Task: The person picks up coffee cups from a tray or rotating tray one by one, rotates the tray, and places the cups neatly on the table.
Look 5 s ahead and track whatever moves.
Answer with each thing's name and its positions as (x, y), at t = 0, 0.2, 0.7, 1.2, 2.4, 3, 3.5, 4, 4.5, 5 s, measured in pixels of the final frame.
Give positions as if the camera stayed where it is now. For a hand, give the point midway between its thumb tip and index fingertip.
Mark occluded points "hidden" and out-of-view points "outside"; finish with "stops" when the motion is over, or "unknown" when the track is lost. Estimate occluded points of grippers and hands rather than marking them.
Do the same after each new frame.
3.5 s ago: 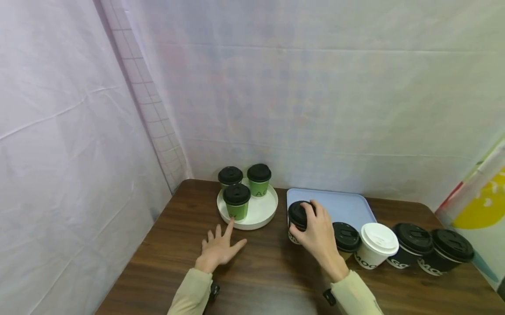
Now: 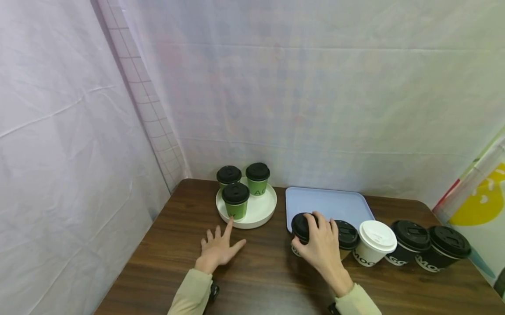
green coffee cup with black lid: (236, 200) (236, 200) (236, 200) (234, 200) (249, 205) (268, 221) (269, 225) (271, 228) stops
right hand: (299, 225) (300, 226) (272, 214) (233, 193) (246, 199) (264, 215) (266, 219) (268, 220) (270, 221) (258, 216)

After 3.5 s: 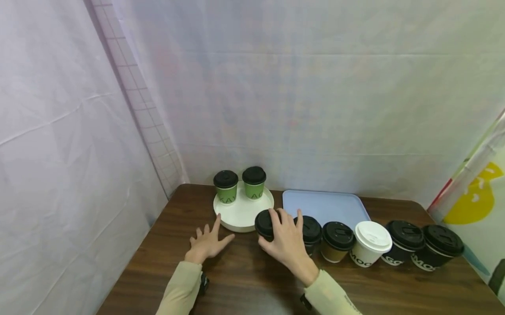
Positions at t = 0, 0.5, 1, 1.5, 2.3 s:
right hand: (263, 222) (265, 223) (268, 224) (255, 219) (218, 195)

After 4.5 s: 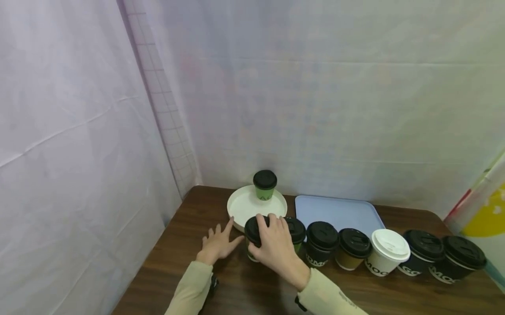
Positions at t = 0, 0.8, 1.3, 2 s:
right hand: (253, 228) (250, 226) (250, 227) (257, 183)

